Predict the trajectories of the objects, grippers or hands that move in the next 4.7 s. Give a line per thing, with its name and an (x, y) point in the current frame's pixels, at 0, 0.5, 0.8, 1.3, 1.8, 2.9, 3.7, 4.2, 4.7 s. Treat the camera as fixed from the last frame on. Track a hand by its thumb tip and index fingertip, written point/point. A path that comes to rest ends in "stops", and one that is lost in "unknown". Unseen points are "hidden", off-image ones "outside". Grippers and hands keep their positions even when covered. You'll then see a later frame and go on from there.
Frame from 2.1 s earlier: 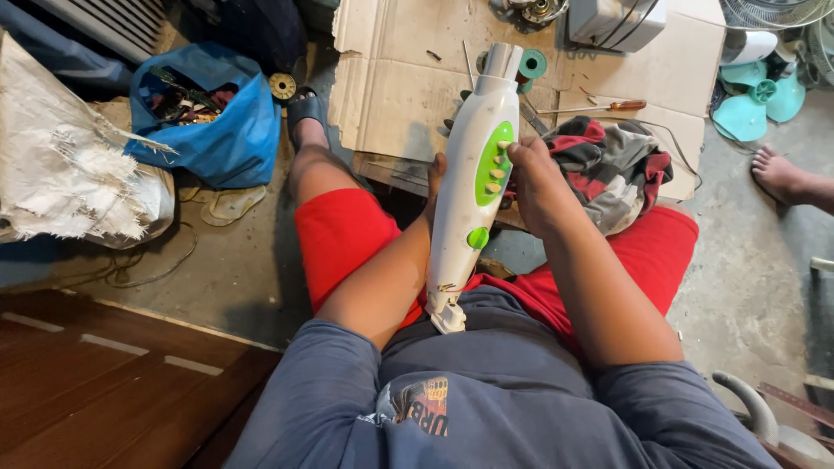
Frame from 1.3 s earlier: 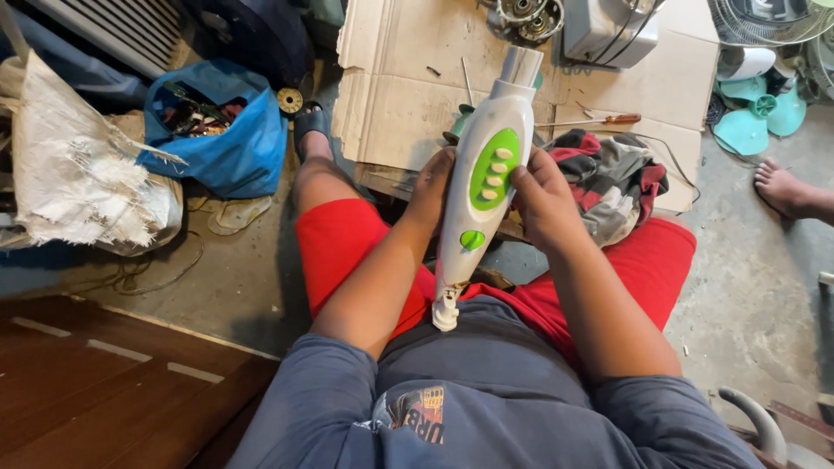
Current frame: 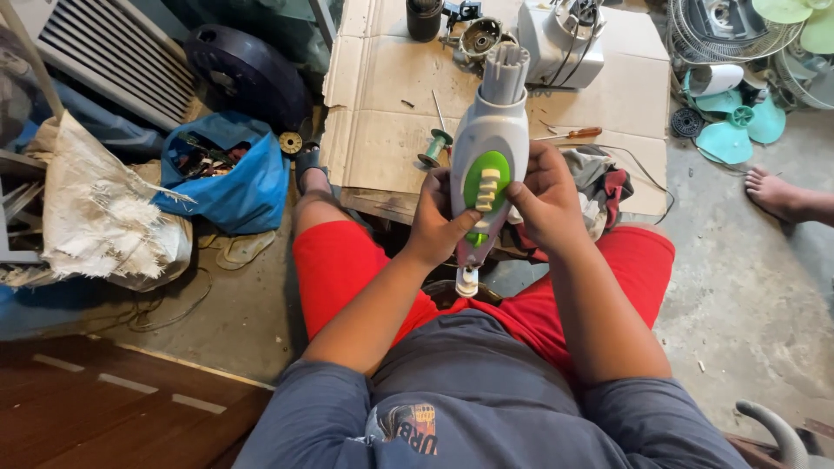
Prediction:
white fan column with green control panel: (487, 177) (488, 180) (485, 177) (470, 169) (403, 161) (455, 171) (423, 140) (460, 133) (473, 139)
left hand: (486, 218)/(461, 184) (463, 214)/(454, 177) (458, 203)/(453, 171) (447, 181)/(438, 157) (363, 172)/(374, 153) (421, 191)/(432, 173) (392, 148)/(403, 146) (455, 160)/(445, 164) (414, 26)/(424, 17)
right hand: (513, 187)/(517, 150) (515, 189)/(515, 147) (516, 176)/(508, 136) (489, 190)/(489, 147) (536, 196)/(507, 180) (572, 201)/(564, 152) (525, 205)/(543, 175) (542, 185)/(527, 194) (543, 177)/(533, 184)

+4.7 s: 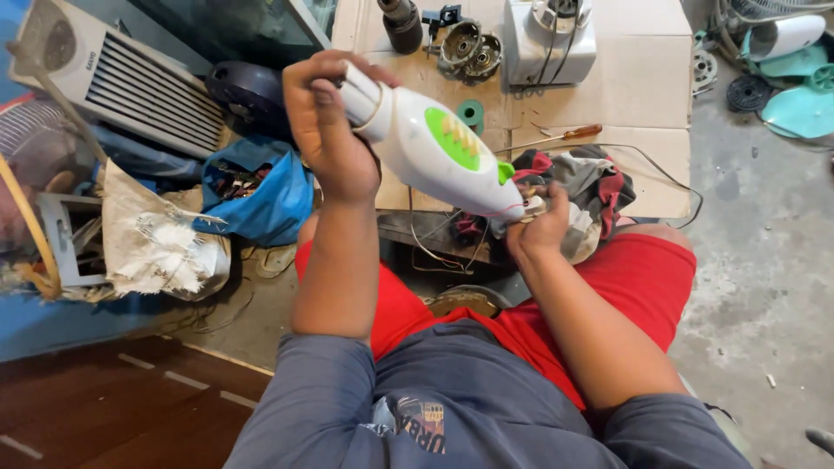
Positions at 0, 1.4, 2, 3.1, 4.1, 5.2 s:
white fan column with green control panel: (451, 160) (416, 190) (402, 206) (443, 221) (433, 203) (502, 197)
left hand: (322, 84)/(342, 68) (296, 118)/(316, 68) (344, 181)/(398, 161) (406, 175)/(461, 182) (339, 193)/(378, 163) (488, 287)/(417, 226)
right hand: (556, 184)/(545, 192) (468, 267)/(458, 226) (452, 291)/(444, 266) (450, 257)/(467, 253) (590, 219)/(551, 221) (592, 112)/(569, 68)

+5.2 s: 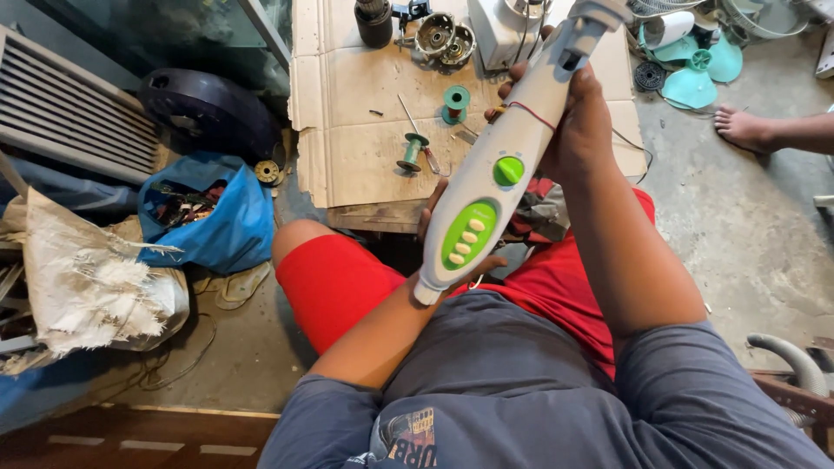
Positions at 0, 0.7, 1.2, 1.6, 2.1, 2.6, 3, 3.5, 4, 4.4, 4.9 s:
white fan column with green control panel: (506, 167) (530, 144) (530, 135) (470, 162) (431, 146) (434, 145) (438, 146) (430, 148) (425, 145) (415, 148) (409, 154)
left hand: (502, 261)/(427, 209) (476, 237)/(453, 185) (446, 221)/(455, 189) (430, 205)/(483, 175) (433, 204)/(445, 160) (436, 217)/(429, 155) (443, 218)/(430, 154) (434, 219)/(429, 161) (417, 191)/(445, 178) (396, 188)/(433, 182) (381, 189)/(423, 183)
right hand: (582, 70)/(544, 39) (625, 22)/(562, 12) (600, 17)/outside (498, 53)/(475, 24) (460, 157)/(472, 144) (473, 166)/(485, 165) (480, 162)/(491, 188) (470, 166)/(484, 167) (454, 204)/(447, 162) (449, 218)/(443, 162) (433, 232)/(438, 164)

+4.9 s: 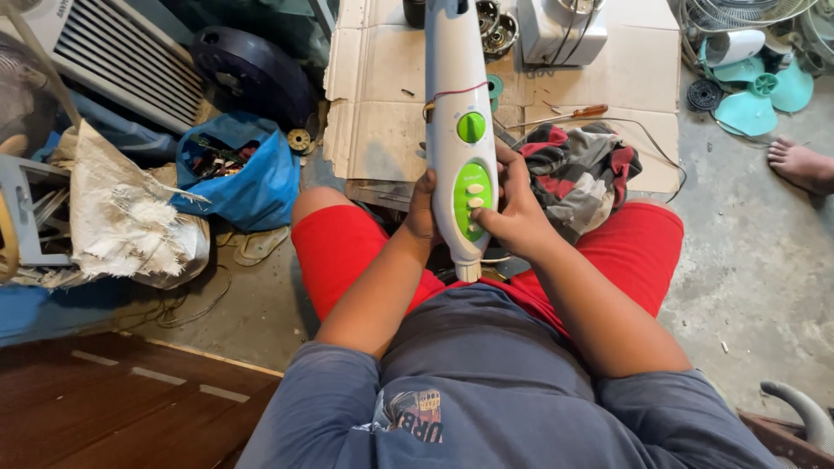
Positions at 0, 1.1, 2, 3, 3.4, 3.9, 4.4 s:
white fan column with green control panel: (461, 130) (441, 150) (494, 177) (482, 128) (488, 126) (537, 121) (622, 53)
red, grey and black rag: (579, 175) (562, 175) (593, 142) stops
thin red wire loop: (459, 90) (459, 90) (494, 143) (468, 151) hidden hidden hidden
left hand: (427, 162)/(470, 163) (397, 159)/(472, 171) (514, 252)/(468, 180) (477, 210)/(429, 158) (481, 219)/(439, 162) (486, 212)/(460, 192) (483, 265)/(489, 229)
right hand: (472, 213)/(489, 145) (583, 174)/(600, 157) (522, 161)/(520, 148) (521, 163)/(512, 161) (473, 216)/(479, 199) (552, 130)/(539, 116) (578, 99)/(565, 82)

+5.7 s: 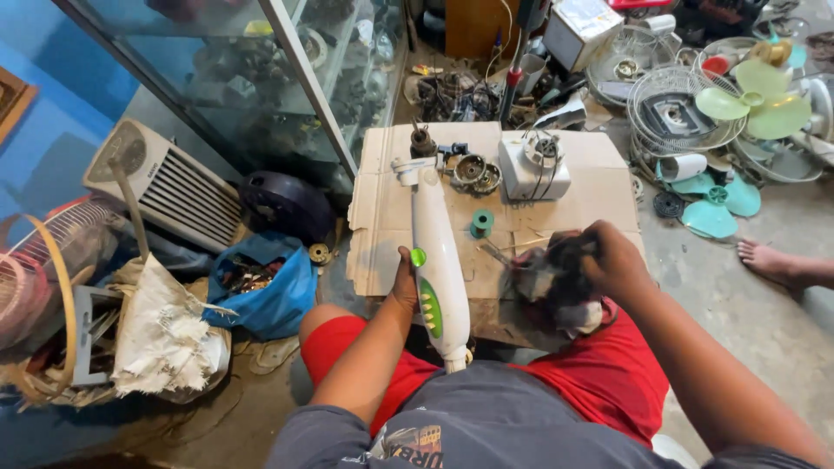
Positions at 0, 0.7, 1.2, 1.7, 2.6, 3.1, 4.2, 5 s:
white fan column with green control panel: (437, 261) (415, 236) (468, 273) (455, 264) (452, 255) (470, 259) (484, 252) (480, 261)
red, grey and black rag: (563, 280) (535, 286) (519, 250) (476, 258) (513, 272) (530, 269) (556, 242) (564, 295)
left hand: (396, 248)/(444, 249) (379, 208)/(419, 212) (447, 199)/(469, 204) (438, 203)/(467, 211) (440, 207)/(468, 218) (458, 215)/(479, 228) (476, 211)/(486, 216) (465, 216)/(479, 221)
right hand: (580, 260)/(583, 240) (597, 226)/(604, 224) (476, 245)/(473, 215) (467, 246)/(451, 219) (474, 264)/(460, 232) (489, 243)/(481, 210) (510, 215)/(502, 184) (501, 205)/(500, 205)

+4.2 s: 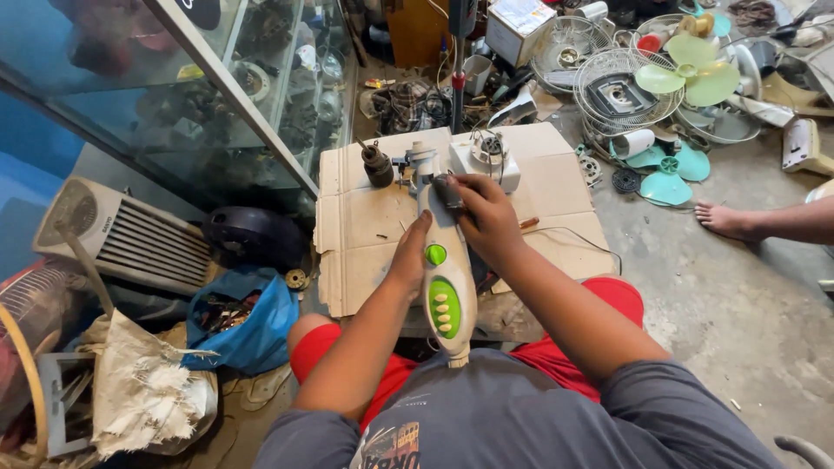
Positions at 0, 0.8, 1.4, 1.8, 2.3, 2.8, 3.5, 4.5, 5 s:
white fan column with green control panel: (444, 254) (444, 263) (443, 260) (447, 265) (442, 261) (431, 268) (419, 258) (411, 257) (406, 265)
red, grey and black rag: (472, 234) (486, 276) (488, 275) (495, 291) (504, 278) (510, 276) (494, 262) (484, 266) (485, 266)
left hand: (429, 216)/(442, 219) (421, 222)/(437, 224) (419, 217)/(438, 225) (418, 211)/(438, 219) (413, 213)/(440, 222) (401, 224)/(432, 231) (405, 245)/(419, 233) (400, 233)/(409, 242) (394, 231)/(384, 250)
right hand: (462, 214)/(445, 186) (446, 207)/(445, 207) (457, 196)/(455, 193) (443, 205)/(444, 207) (450, 230)/(446, 222) (448, 285)/(450, 277) (451, 295)/(449, 280) (449, 326)/(457, 319) (453, 321)/(465, 315)

